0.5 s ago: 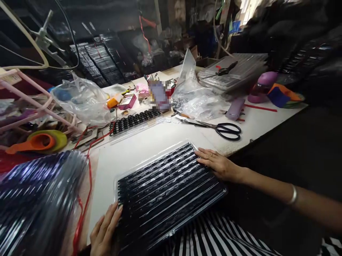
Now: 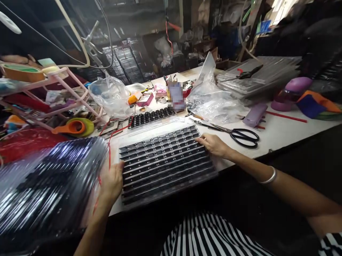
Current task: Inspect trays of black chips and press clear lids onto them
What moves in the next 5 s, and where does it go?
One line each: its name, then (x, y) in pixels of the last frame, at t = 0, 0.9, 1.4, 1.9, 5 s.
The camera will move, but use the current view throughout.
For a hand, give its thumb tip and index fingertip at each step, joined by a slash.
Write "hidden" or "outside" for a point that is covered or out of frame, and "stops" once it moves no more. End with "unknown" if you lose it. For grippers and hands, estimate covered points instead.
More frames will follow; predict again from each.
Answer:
lidded tray of black chips: (165, 165) (164, 174) (220, 167) (272, 195) hidden
left hand: (122, 161)/(125, 170) (139, 173)/(133, 157) unknown
right hand: (195, 137)/(201, 144) (189, 167)/(187, 151) (277, 191)/(262, 180) (311, 184)/(310, 182) (190, 157)/(192, 156)

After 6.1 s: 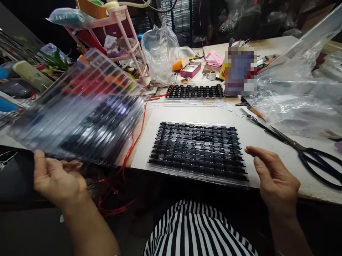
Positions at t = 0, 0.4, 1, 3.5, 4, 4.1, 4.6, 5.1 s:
clear tray of black chips: (198, 151) (198, 151) (195, 148) (187, 156) (188, 157) (188, 157) (191, 159) (196, 159)
clear ribbed plastic lid: (80, 110) (133, 112) stops
left hand: (60, 156)/(43, 146) (96, 164)/(87, 149) (158, 168)/(163, 158) unknown
right hand: (256, 159)/(251, 148) (249, 156)/(245, 147) (194, 155)/(195, 142) (256, 145)/(239, 133) (249, 145)/(235, 135) (249, 145)/(235, 136) (243, 148)/(234, 137) (243, 151)/(242, 144)

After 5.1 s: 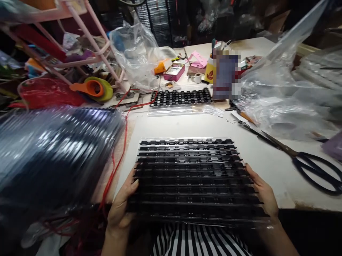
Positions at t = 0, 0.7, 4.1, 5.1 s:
clear tray of black chips: (192, 181) (191, 184) (210, 175) (210, 175)
left hand: (137, 178)/(137, 161) (139, 179)/(141, 161) (172, 160)/(176, 152) (245, 177)/(253, 174)
right hand: (242, 167)/(241, 159) (243, 169)/(240, 164) (247, 155)/(240, 149) (268, 184)/(263, 185)

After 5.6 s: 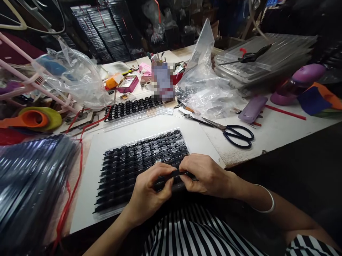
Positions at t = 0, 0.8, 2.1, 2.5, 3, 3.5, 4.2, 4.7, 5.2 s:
small black chip: hidden hidden hidden hidden hidden hidden (166, 167) (167, 174) (168, 178)
left hand: (171, 178)/(177, 174) (172, 180)/(175, 181) (153, 158)/(156, 155) (157, 156)/(161, 151) (156, 156)/(161, 152) (156, 155)/(161, 150) (164, 170)/(168, 167) (162, 178)/(169, 171) (163, 184)/(169, 175)
right hand: (185, 173)/(183, 180) (182, 182)/(180, 188) (183, 136)/(182, 140) (184, 138)/(183, 142) (177, 143)/(177, 147) (176, 143)/(176, 147) (174, 168)/(175, 174) (173, 179)/(171, 178) (171, 182)/(175, 184)

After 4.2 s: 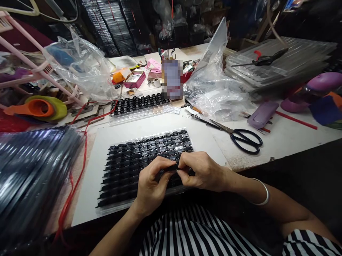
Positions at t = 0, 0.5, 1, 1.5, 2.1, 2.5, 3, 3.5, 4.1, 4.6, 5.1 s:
small black chip: (174, 167) (175, 175) (176, 179) (178, 149) hidden hidden hidden hidden hidden hidden hidden
small black chip: hidden hidden hidden hidden hidden hidden (159, 171) (157, 182) (155, 183) hidden hidden
left hand: (172, 170)/(177, 168) (170, 178)/(177, 171) (170, 184)/(178, 176) (148, 151)/(152, 153) (149, 154)/(152, 155) (136, 154)/(138, 155) (152, 177)/(154, 178) (159, 183)/(161, 179) (158, 187)/(161, 179) (147, 168)/(145, 154) (146, 167)/(145, 155)
right hand: (183, 169)/(184, 175) (181, 180)/(179, 178) (178, 183)/(182, 185) (183, 145)/(182, 148) (183, 144)/(182, 148) (182, 145)/(181, 147) (166, 173)/(163, 173) (164, 184)/(163, 191) (162, 186)/(164, 192) (155, 150)/(157, 154) (157, 151)/(159, 154)

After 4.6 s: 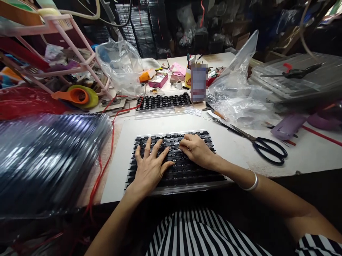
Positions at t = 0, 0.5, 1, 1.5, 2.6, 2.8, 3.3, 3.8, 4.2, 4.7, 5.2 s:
left hand: (171, 161)/(169, 148) (170, 160)/(169, 149) (175, 158)/(175, 143) (116, 174)/(115, 164) (182, 162)/(183, 147) (189, 161)/(187, 145) (181, 157)/(179, 145) unknown
right hand: (180, 146)/(181, 150) (181, 147)/(182, 150) (196, 146)/(186, 144) (215, 152)/(203, 147) (215, 139)/(213, 141) (221, 143)/(219, 145) (221, 142)/(217, 145) (216, 142)/(212, 145) (220, 141)/(214, 146) (212, 147)/(200, 145) (219, 143)/(209, 140)

